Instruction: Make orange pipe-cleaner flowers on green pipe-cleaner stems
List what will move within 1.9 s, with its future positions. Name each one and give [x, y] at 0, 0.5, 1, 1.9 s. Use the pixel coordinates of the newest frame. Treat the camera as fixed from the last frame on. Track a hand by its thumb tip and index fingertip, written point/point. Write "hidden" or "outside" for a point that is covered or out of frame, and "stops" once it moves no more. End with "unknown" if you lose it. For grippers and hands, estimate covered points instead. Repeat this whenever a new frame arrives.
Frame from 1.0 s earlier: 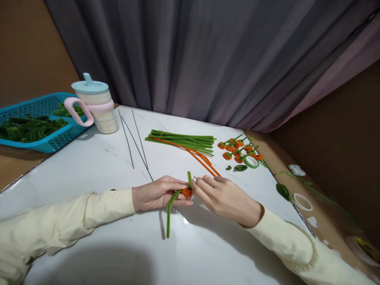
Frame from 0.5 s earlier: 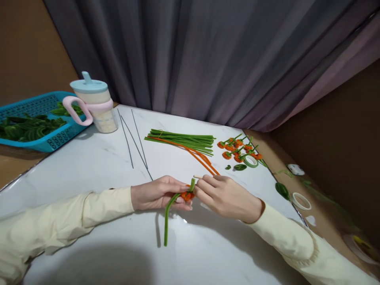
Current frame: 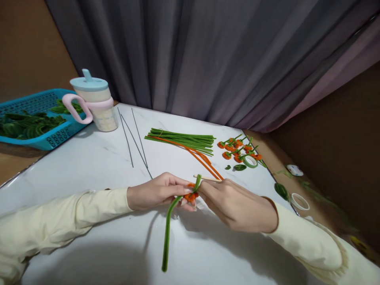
left hand: [195, 190]/[203, 197] [196, 193]/[202, 205] [196, 190]/[206, 191] [194, 187]/[204, 186]
right hand: [204, 197]/[202, 203] [202, 191]/[212, 202] [218, 194]/[204, 185] [205, 194]/[196, 184]

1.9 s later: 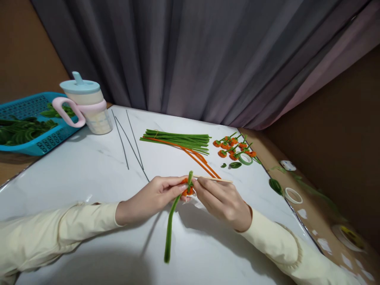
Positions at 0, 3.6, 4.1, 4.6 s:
left hand: [188, 186]/[198, 185] [186, 190]/[188, 189] [185, 190]/[188, 189] [187, 191]/[190, 192]

